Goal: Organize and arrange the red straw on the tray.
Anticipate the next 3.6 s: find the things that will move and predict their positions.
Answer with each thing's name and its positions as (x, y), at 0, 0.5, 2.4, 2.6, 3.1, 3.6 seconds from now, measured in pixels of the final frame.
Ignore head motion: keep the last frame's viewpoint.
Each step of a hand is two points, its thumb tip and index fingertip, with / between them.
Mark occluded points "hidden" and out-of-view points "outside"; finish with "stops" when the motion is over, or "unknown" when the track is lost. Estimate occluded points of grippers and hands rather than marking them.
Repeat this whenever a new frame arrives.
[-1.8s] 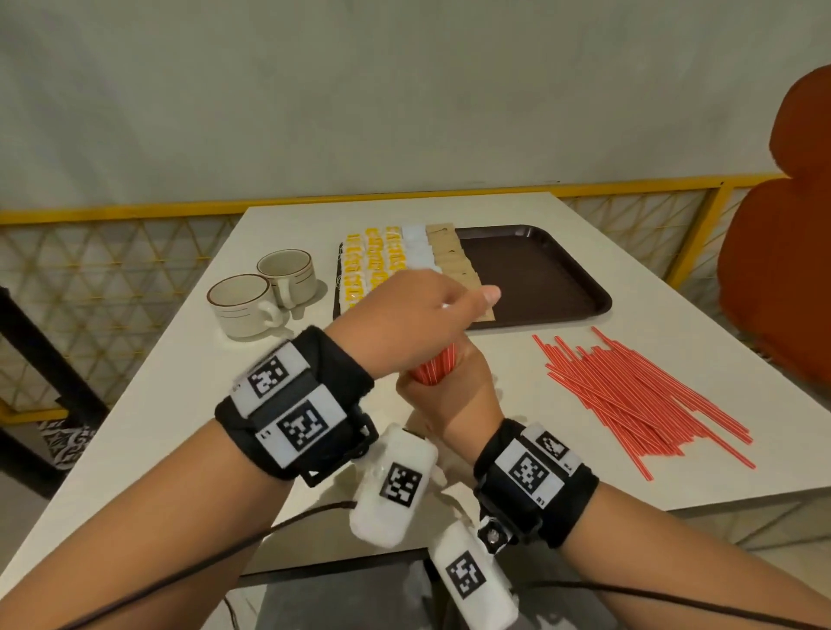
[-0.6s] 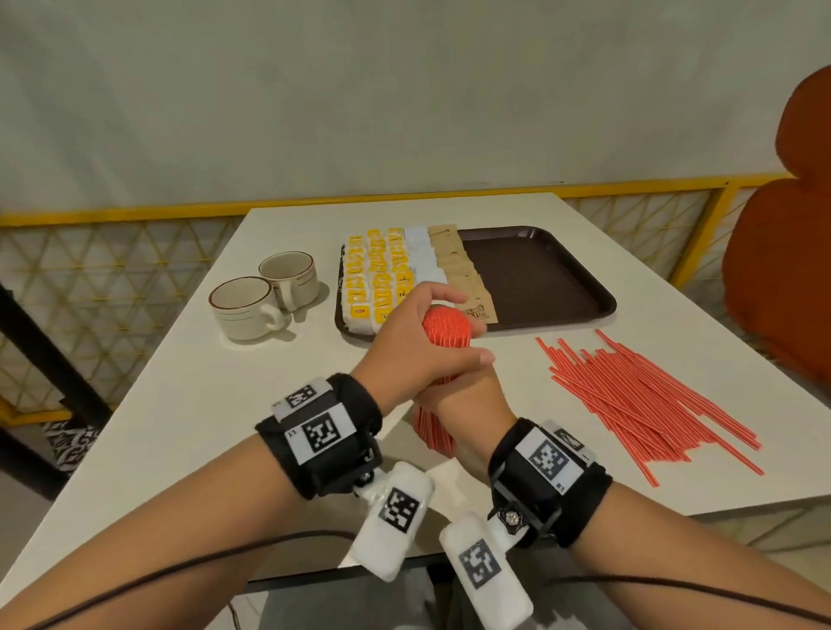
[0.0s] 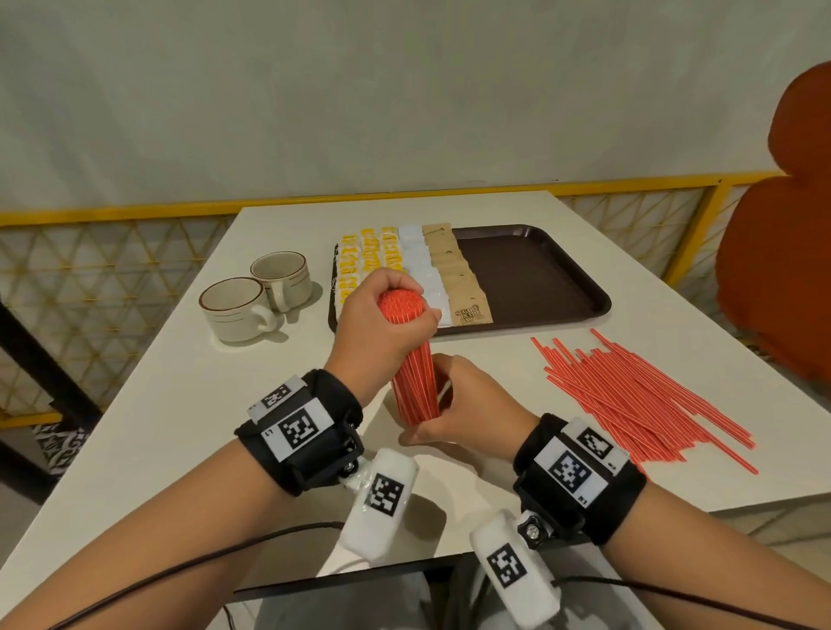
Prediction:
bunch of red straws: (412, 364) (416, 380) (415, 380) (419, 383) (420, 387) (454, 294)
left hand: (441, 311)/(422, 291) (458, 344)/(441, 308) (456, 341)/(454, 346) (445, 321)/(463, 338) (463, 356)/(451, 354) (474, 211)/(468, 232)
right hand: (395, 438)/(407, 375) (402, 432)/(421, 366) (386, 397)/(385, 363) (389, 404)/(391, 387) (392, 394)/(388, 368) (430, 319)/(437, 296)

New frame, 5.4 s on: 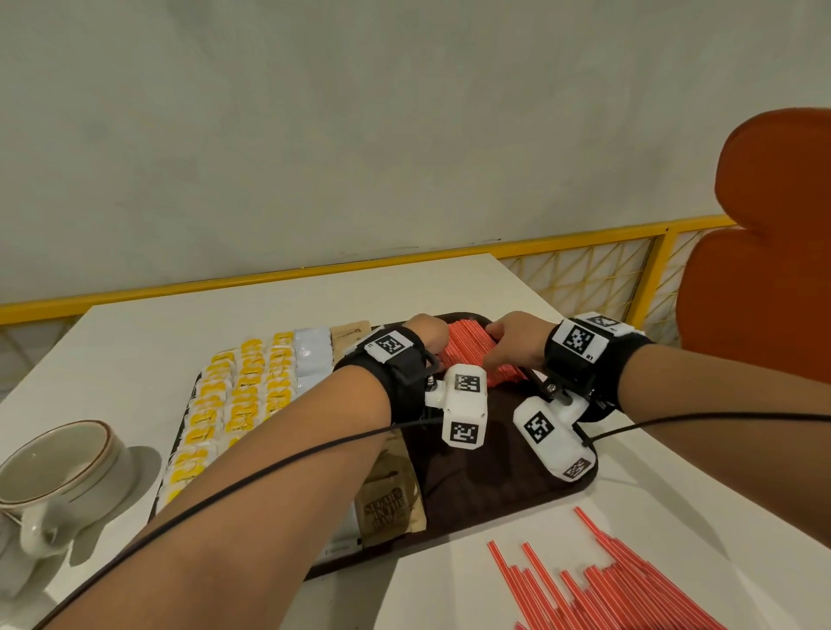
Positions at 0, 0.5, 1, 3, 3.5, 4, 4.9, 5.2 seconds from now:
bunch of red straws: (473, 348) (477, 350) (461, 375) stops
bunch of red straws: (617, 598) (617, 598) (617, 598) (392, 553) outside outside (308, 612) outside
right hand: (479, 369)/(483, 339) (496, 359)/(491, 324) unknown

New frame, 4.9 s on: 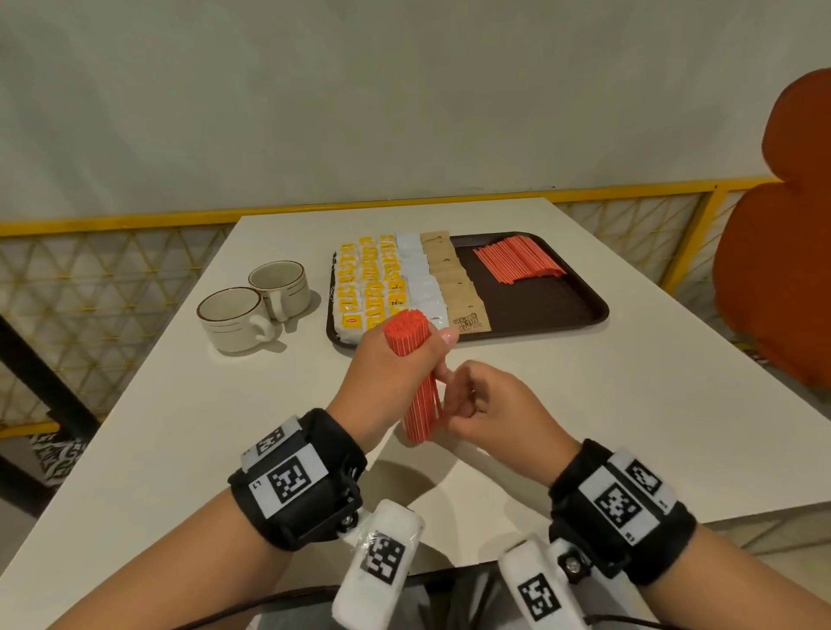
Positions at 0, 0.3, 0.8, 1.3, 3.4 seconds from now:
bunch of red straws: (415, 377) (419, 401) (422, 396) (456, 298) (495, 282)
left hand: (455, 326)/(447, 347) (463, 357)/(451, 375) (478, 376)/(459, 388) (491, 240)/(484, 255) (485, 253)/(493, 245)
right hand: (438, 421)/(448, 405) (423, 445)/(422, 405) (465, 392)/(434, 418) (447, 326)/(448, 314) (511, 253)/(504, 258)

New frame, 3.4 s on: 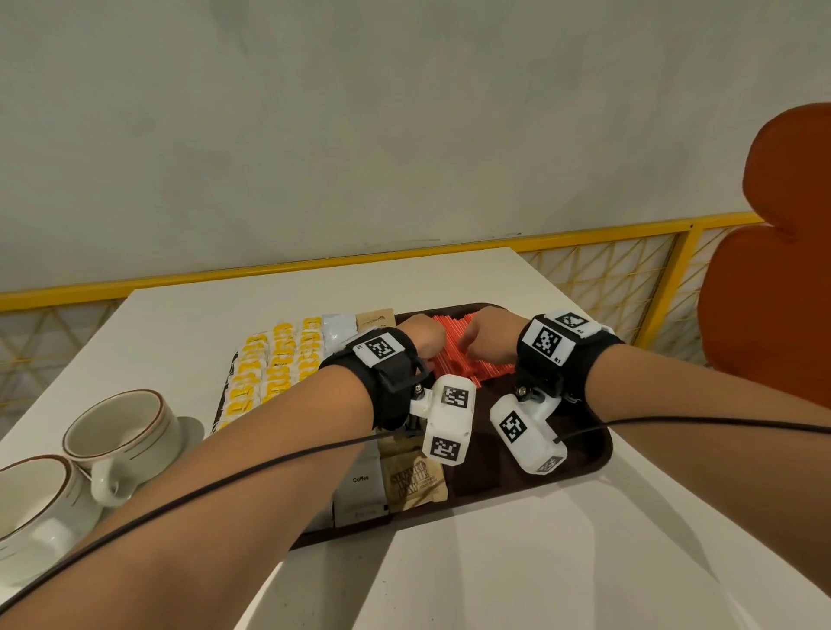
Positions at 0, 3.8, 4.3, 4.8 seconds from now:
right hand: (471, 347)/(464, 351) (534, 367)/(523, 383) (514, 366)/(507, 372) (491, 369)/(472, 374)

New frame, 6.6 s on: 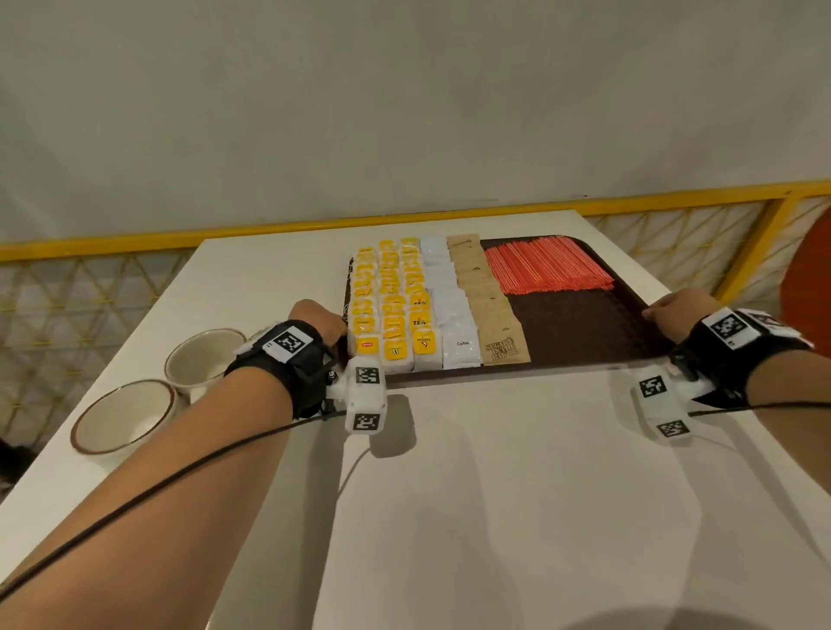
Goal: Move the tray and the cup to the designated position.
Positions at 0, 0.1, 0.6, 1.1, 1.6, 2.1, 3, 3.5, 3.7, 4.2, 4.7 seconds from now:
dark brown tray with packets: (495, 303) (490, 289) (465, 254) (464, 246) stops
cream cup with brown rim: (127, 421) (127, 421) (127, 421) (127, 421) (127, 421) (200, 420) (225, 360) (234, 303) (244, 275) (266, 251) (272, 245)
cream cup with brown rim: (206, 361) (206, 361) (206, 361) (206, 361) (206, 361) (228, 348) (306, 315) (295, 262) (304, 232) (314, 219) (314, 219)
left hand: (343, 316)/(339, 316) (348, 309)/(344, 308) (358, 271)/(347, 278) (346, 269)/(346, 279) (186, 407)/(169, 352) (184, 429)/(180, 364) (257, 367)/(266, 344) (225, 293)/(231, 299) (237, 268)/(243, 271) (248, 242)/(258, 252) (255, 239)/(269, 251)
right hand: (647, 308)/(658, 314) (636, 296)/(644, 302) (585, 261)/(590, 268) (600, 239)/(603, 262) (359, 273)/(350, 255) (229, 393)/(213, 333) (294, 373)/(291, 367) (312, 296)/(300, 297) (316, 264)/(304, 262) (320, 247)/(312, 246) (316, 247)/(307, 247)

